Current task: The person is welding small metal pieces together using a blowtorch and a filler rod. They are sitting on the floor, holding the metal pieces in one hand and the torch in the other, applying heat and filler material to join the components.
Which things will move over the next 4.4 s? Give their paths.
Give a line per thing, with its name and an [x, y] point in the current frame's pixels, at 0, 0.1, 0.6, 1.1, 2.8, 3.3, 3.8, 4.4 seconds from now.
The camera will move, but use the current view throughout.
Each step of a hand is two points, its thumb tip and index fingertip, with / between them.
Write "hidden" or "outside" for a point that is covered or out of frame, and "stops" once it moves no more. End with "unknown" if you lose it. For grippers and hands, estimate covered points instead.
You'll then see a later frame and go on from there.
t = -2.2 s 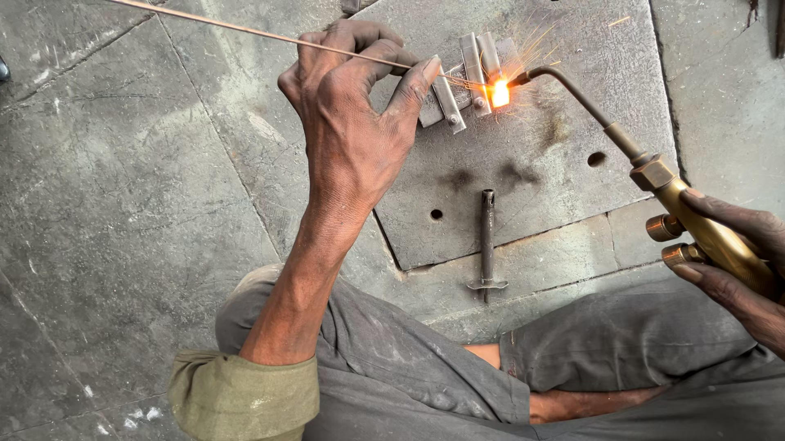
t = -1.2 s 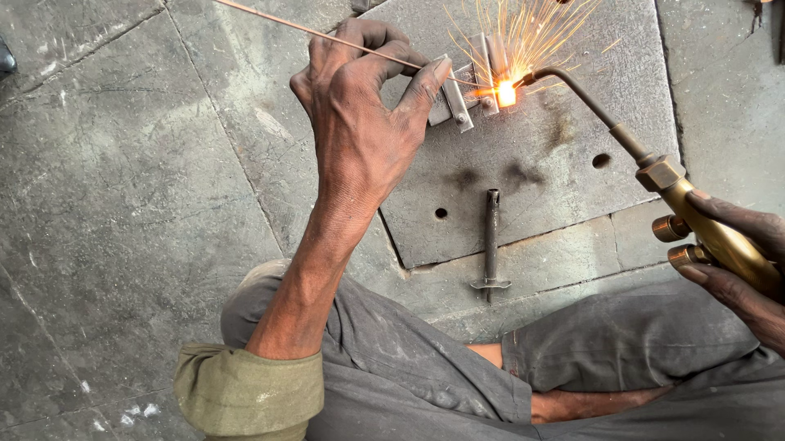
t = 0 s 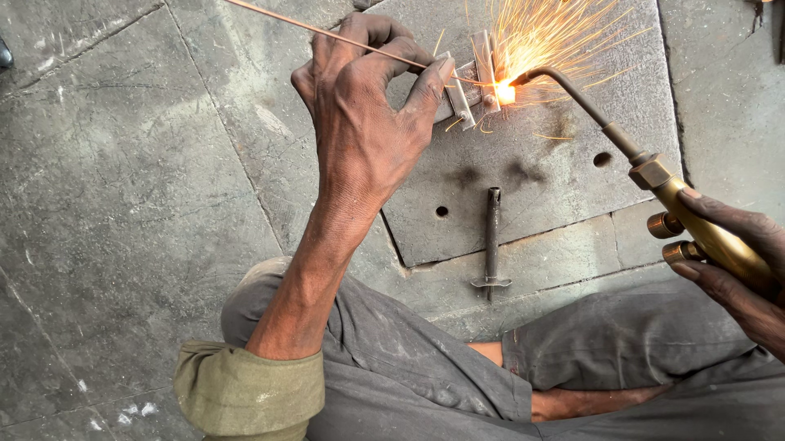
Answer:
brass gas welding torch: [651, 172] [652, 171] [655, 174] [653, 178] [777, 115] outside outside outside
thin copper filler rod: [361, 45] [348, 43] [359, 45] [320, 35] [385, 118] outside outside outside
small metal strip with pin: [499, 64] [499, 64] [499, 64] [499, 64] [489, 29] outside stops
left hand: [450, 76]/[430, 71] [450, 75]/[430, 67] [449, 73]/[426, 68] [450, 64]/[422, 58] [496, 82]/[487, 68] outside outside outside
right hand: [687, 266]/[682, 202] [688, 265]/[685, 203] [690, 265]/[691, 205] [688, 266]/[688, 207] [734, 186]/[768, 137] [753, 142]/outside [680, 79]/[693, 5] [669, 75]/[672, 7]

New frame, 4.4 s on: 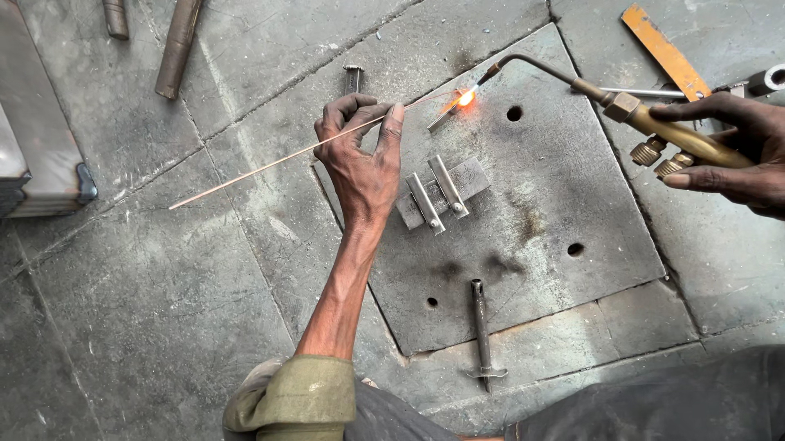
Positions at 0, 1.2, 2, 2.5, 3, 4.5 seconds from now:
brass gas welding torch: [623, 108] [616, 105] [615, 106] [621, 103] [617, 105] [783, 127]
thin copper filler rod: [313, 147] [311, 142] [313, 138] [309, 133] [311, 131] hidden
dark metal tube with flange: [482, 333] [482, 333] [482, 333] [482, 333] [482, 333] [528, 322]
left hand: [402, 115]/[393, 111] [405, 111]/[395, 106] [404, 110]/[394, 105] [402, 104]/[393, 102] [406, 105]/[396, 102] [547, 304]/[556, 295]
right hand: [673, 179]/[661, 120] [672, 169]/[657, 117] [668, 173]/[656, 120] [672, 169]/[659, 118] [672, 174]/[658, 120] outside

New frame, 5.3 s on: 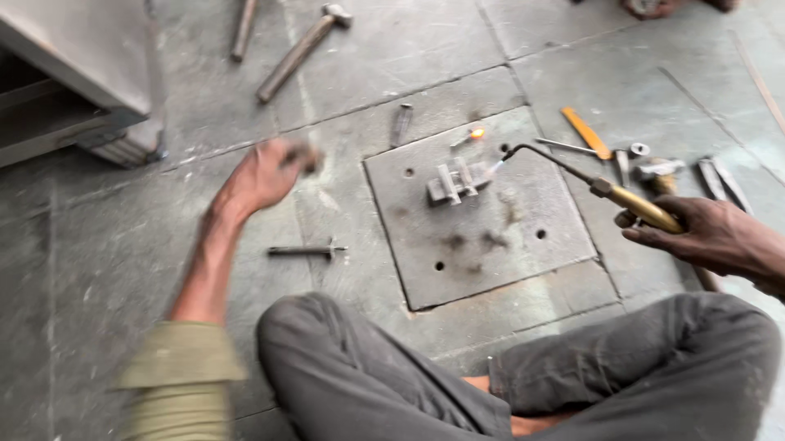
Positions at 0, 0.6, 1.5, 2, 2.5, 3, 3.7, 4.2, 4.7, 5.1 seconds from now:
brass gas welding torch: [601, 187] [564, 196] [574, 194] [577, 196] [579, 194] [566, 194] [567, 195] [560, 194] stops
thin copper filler rod: hidden [317, 130] [331, 123] [335, 118] [324, 117] [322, 118] [332, 118] [338, 122] stops
left hand: [316, 156]/[318, 161] [356, 122]/[367, 123] [372, 116]/[371, 120] [373, 113]/[374, 124] [358, 113]/[355, 114] [375, 117]/[373, 116] [387, 121]/[380, 130] [388, 127]/[381, 133] stops
right hand: [632, 242]/[651, 226] [592, 242]/[613, 239] [599, 238]/[626, 234] [605, 238]/[630, 229] [610, 237]/[639, 229] [593, 237]/[625, 233] [601, 239]/[631, 234] [592, 235]/[621, 231] stops

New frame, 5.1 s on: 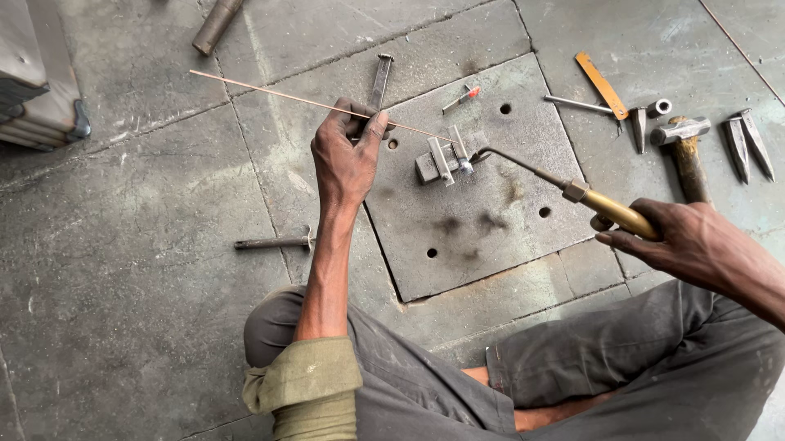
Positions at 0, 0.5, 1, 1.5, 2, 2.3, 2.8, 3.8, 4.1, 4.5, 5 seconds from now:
brass gas welding torch: [575, 191] [576, 194] [576, 194] [579, 194] [580, 197] [577, 196] [580, 199] [560, 210] stops
thin copper filler rod: [321, 105] [324, 106] [322, 104] [319, 103] [319, 99] [319, 101] [317, 103] [323, 111] [329, 112] [340, 116] [345, 118]
left hand: [383, 116]/[374, 124] [385, 116]/[376, 126] [384, 116]/[377, 126] [384, 114]/[376, 127] [386, 114]/[377, 125] [385, 114]/[378, 124] [381, 113]/[376, 121] [415, 145]/[401, 140] [414, 143]/[401, 139] [418, 145]/[405, 141] [424, 150]/[411, 147]
right hand: [612, 243]/[643, 239] [611, 244]/[639, 237] [610, 247]/[639, 238] [621, 227]/[625, 215] [614, 242]/[627, 223] [614, 243]/[628, 222] [614, 246]/[625, 225] [592, 247]/[594, 230] [595, 251]/[596, 236] [593, 247]/[594, 235] [589, 247]/[591, 236]

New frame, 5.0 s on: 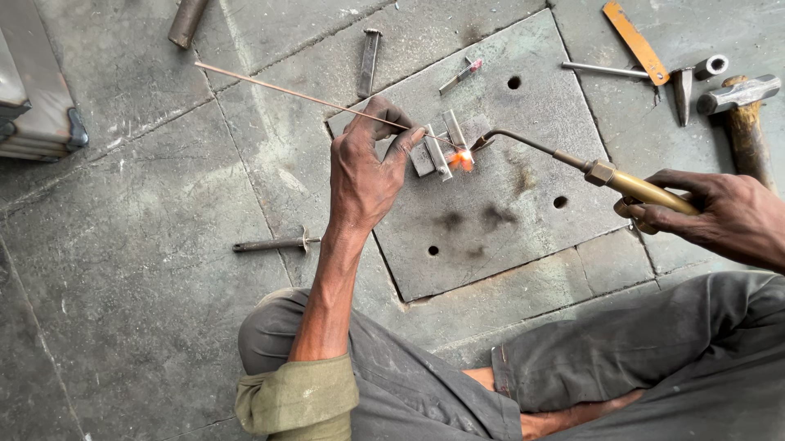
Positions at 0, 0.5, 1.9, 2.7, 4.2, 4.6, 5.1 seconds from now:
brass gas welding torch: [600, 173] [600, 174] [602, 177] [603, 179] [618, 202] [597, 204] [597, 203]
thin copper filler rod: [324, 102] [326, 101] [336, 102] [337, 107] [384, 263] [385, 236] [373, 235]
left hand: [421, 130]/[406, 128] [423, 132]/[408, 130] [425, 135]/[409, 133] [427, 138]/[413, 132] [432, 216]/[421, 210] [440, 203]/[429, 198] [438, 199]/[427, 195]
right hand: [638, 220]/[644, 201] [637, 220]/[644, 200] [637, 222]/[642, 206] [636, 223]/[642, 209] [639, 254]/[637, 253] [616, 254]/[624, 242] [618, 253]/[632, 235]

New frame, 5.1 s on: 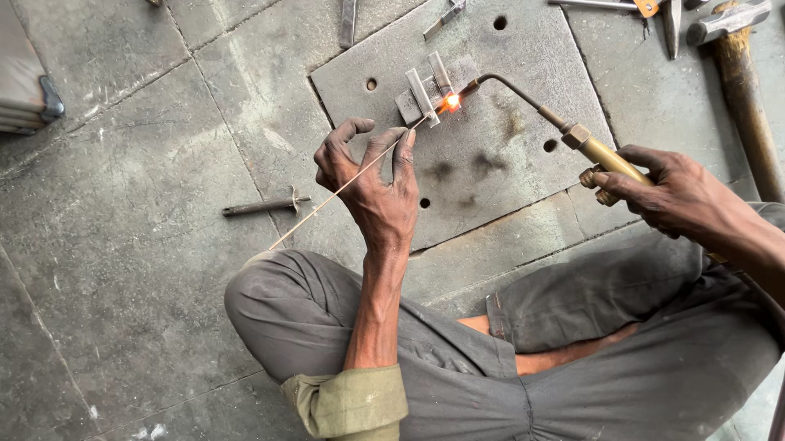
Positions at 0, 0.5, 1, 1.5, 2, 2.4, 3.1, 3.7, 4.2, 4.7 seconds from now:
brass gas welding torch: [575, 136] [581, 139] [580, 136] [587, 135] [584, 137] [586, 136] [592, 127] stops
thin copper filler rod: [355, 179] [355, 174] [358, 170] [359, 169] [362, 168] [364, 164] [367, 151] [378, 155] [388, 155] [390, 154]
left hand: [417, 138]/[406, 136] [418, 138]/[408, 133] [419, 137]/[411, 135] [420, 136]/[410, 133] [420, 132]/[412, 132] [422, 133]/[413, 132] [426, 123]/[414, 118] [435, 129]/[423, 120] [441, 129]/[429, 120] [440, 128]/[430, 119]
right hand: [594, 183]/[609, 166] [607, 183]/[613, 167] [599, 182]/[614, 175] [603, 180]/[619, 177] [601, 181]/[614, 174] [602, 179]/[615, 172] [609, 173]/[626, 160] stops

